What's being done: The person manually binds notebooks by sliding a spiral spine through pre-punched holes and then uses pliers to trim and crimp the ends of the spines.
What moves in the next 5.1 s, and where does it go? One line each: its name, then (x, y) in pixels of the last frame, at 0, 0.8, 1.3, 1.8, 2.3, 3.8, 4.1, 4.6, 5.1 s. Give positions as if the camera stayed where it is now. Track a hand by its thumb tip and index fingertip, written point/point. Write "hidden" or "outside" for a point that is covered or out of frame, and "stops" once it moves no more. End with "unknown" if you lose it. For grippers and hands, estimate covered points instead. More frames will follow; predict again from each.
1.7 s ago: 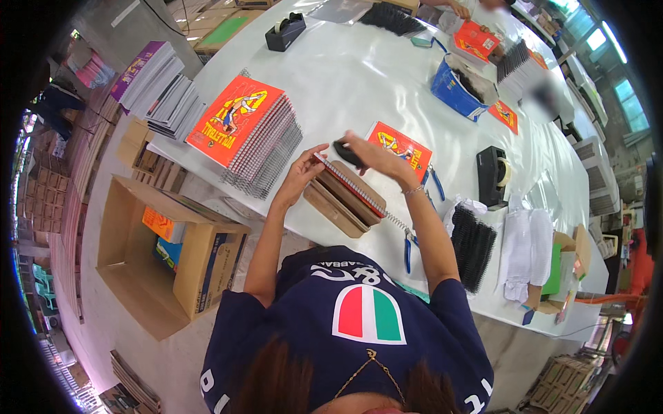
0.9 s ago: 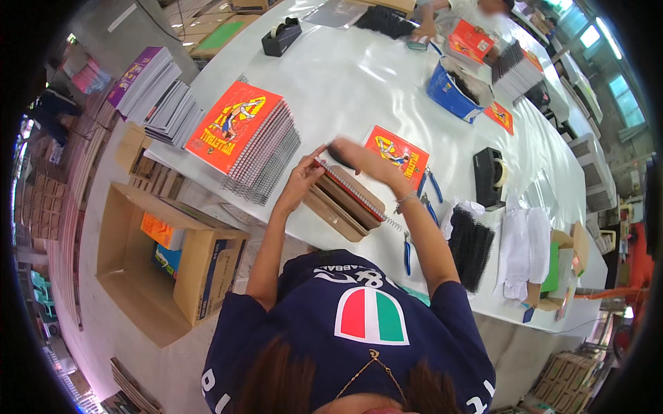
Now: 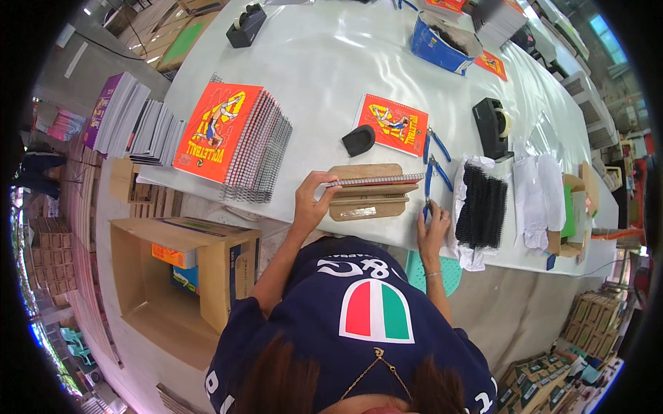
orange volleyball spiral notebook: (373, 183) (374, 184) (374, 183) (321, 151) (213, 127) stops
orange volleyball notebook: (393, 124) (393, 124) (393, 124) (393, 124) (393, 124) (390, 123) (389, 124) (405, 117) (445, 180)
blue-handled pliers: (427, 211) (333, 210) (360, 229) (425, 206) (431, 197) (431, 208) stops
left hand: (335, 186)/(331, 180) (333, 188)/(338, 177) (335, 188)/(336, 176) (254, 162)/(253, 147) (164, 150)/(166, 147) (182, 182)/(172, 173) (290, 176)/(293, 169) (312, 183)/(319, 178) (325, 185)/(332, 181)
right hand: (419, 215)/(432, 201) (333, 215)/(341, 199) (359, 210)/(362, 201) (420, 204)/(426, 194) (425, 192)/(428, 184) (413, 122)/(415, 110) (412, 122)/(414, 112) (437, 126)/(434, 114) (476, 182)/(475, 174)

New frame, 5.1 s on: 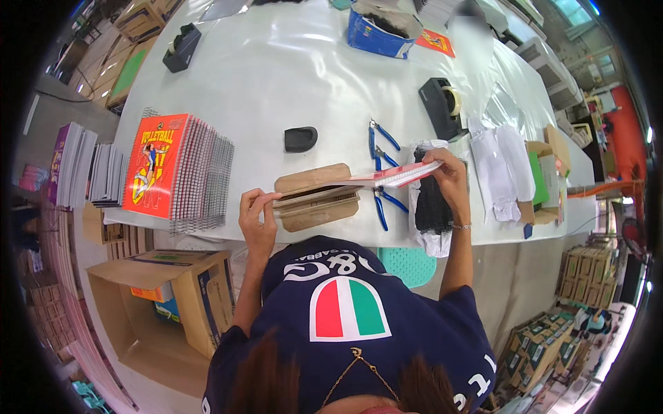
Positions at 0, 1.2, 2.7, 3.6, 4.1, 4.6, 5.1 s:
orange volleyball notebook: (385, 177) (301, 192) (300, 180) (298, 183) (299, 182) (294, 182) (292, 182)
black rubber pad: (300, 139) (300, 139) (300, 139) (300, 139) (300, 139) (300, 139) (317, 144)
brown slotted cardboard holder: (316, 198) (306, 191) (306, 191) (295, 189) stops
left hand: (270, 200)/(276, 195) (281, 203)/(265, 177) (350, 192)/(337, 182) (346, 195)/(339, 187) (347, 193)/(344, 182) (343, 203)/(341, 193) (346, 201)/(341, 192)
right hand: (428, 168)/(426, 160) (381, 182)/(392, 161) (441, 165)/(440, 161) (363, 191)/(356, 186) (361, 195)/(357, 188) (324, 155)/(322, 138) (314, 161)/(325, 150)

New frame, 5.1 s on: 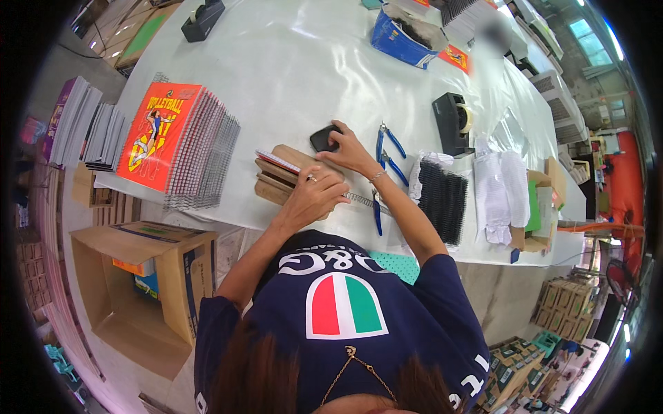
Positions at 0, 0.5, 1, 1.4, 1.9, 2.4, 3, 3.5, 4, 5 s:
black rubber pad: (325, 139) (358, 176) (364, 192) (353, 201) (342, 188) (334, 203) (328, 191) (315, 178) (306, 164) (289, 152)
black spiral coil: (369, 202) (372, 208) (375, 205) (376, 215) (363, 208) (363, 217) (357, 210) (345, 200) (331, 187) (318, 181)
left hand: (348, 201)/(344, 191) (345, 203)/(343, 192) (336, 194)/(320, 179) (327, 197)/(316, 181) (325, 198)/(318, 181) (323, 200)/(315, 171) (327, 199)/(312, 161) (325, 197)/(303, 160) (293, 177)/(269, 153) (274, 168)/(267, 149)
right hand: (319, 155)/(331, 145) (377, 175)/(367, 177) (382, 196)/(376, 189) (370, 215)/(367, 199) (371, 211)/(365, 198) (350, 219)/(349, 203) (344, 210)/(344, 194) (329, 193)/(332, 182) (318, 182)/(321, 171) (301, 169)/(306, 157)

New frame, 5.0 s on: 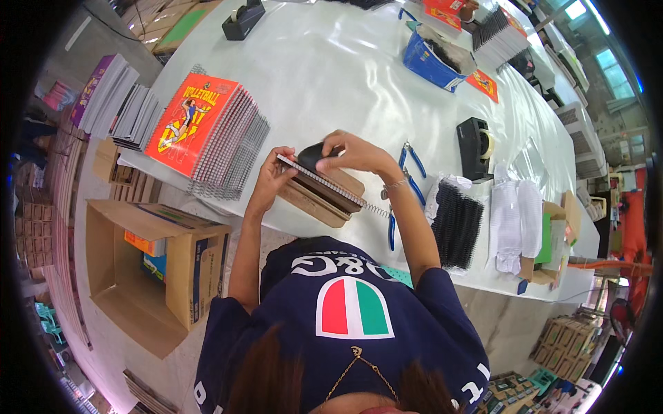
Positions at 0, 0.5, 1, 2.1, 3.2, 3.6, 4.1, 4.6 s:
orange volleyball notebook: (320, 182) (323, 182) (323, 182) (342, 190) (342, 190) (272, 153) (164, 114) (202, 114)
black rubber pad: (314, 157) (299, 157) (297, 152) (305, 143) stops
blue-handled pliers: (392, 227) (392, 227) (392, 227) (295, 230) (378, 224) (371, 256) stops
brown slotted cardboard holder: (319, 194) (319, 194) (319, 194) (333, 200) (332, 200) (325, 201) (345, 183) (345, 182)
black spiral coil: (338, 189) (338, 189) (330, 185) (342, 186) (342, 186) (259, 149) (176, 128) (212, 128)
left hand: (298, 172)/(293, 153) (297, 168)/(293, 151) (297, 166)/(291, 148) (309, 196)/(310, 184) (305, 192)/(305, 178) (206, 147)/(212, 134) (198, 56)/(211, 51) (181, 115)/(172, 99)
right hand: (323, 175)/(329, 165) (310, 165)/(319, 157) (307, 166)/(315, 154) (316, 229)/(326, 204) (386, 220)/(393, 206) (350, 197)/(349, 177) (361, 181)/(354, 161) (361, 182)/(354, 161)

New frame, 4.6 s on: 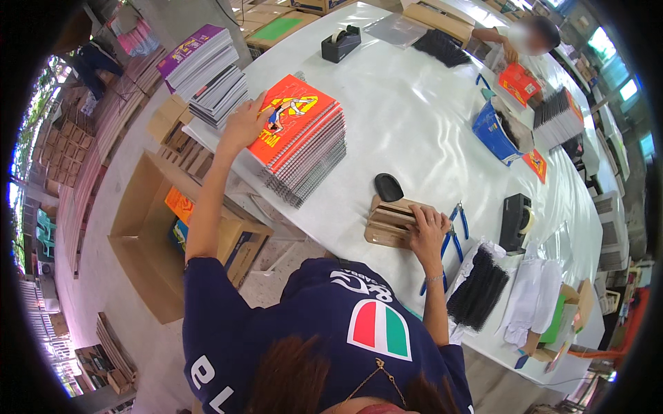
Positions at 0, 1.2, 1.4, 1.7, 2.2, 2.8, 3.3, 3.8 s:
blue-handled pliers: (427, 283) (427, 283) (431, 271) (430, 271) (342, 220) (293, 191) (293, 188) (290, 186)
brown slotted cardboard holder: (402, 223) (421, 209) stops
left hand: (270, 111)/(264, 93) (270, 119)/(268, 96) (271, 118)/(269, 95) (267, 115)/(262, 93) (263, 183)/(263, 170) (275, 179)/(269, 168) stops
right hand: (413, 227)/(414, 206) (430, 246)/(448, 230) (422, 265)/(449, 257) (426, 270)/(443, 259) (354, 213)/(353, 195) (304, 190)/(312, 165) (301, 188)/(305, 165) (297, 187)/(306, 172)

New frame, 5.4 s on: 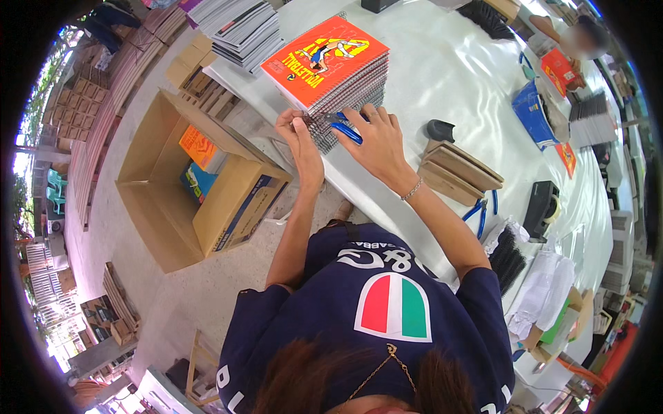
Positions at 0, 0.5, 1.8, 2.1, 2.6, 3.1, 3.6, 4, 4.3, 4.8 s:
left hand: (298, 118)/(296, 111) (306, 121)/(304, 114) (307, 124)/(305, 118) (305, 126)/(301, 118) (311, 127)/(306, 120) (309, 127)/(305, 120) (306, 127)/(302, 119) (314, 129)/(309, 122) (307, 129)/(305, 122) (314, 133)/(309, 126)
right hand: (338, 132)/(348, 114) (330, 134)/(340, 123) (331, 137)/(341, 123) (338, 136)/(348, 118) (335, 138)/(345, 118) (334, 138)/(345, 119) (337, 140)/(347, 126) (333, 139)/(343, 124) (337, 141)/(348, 128) (333, 141)/(343, 129)

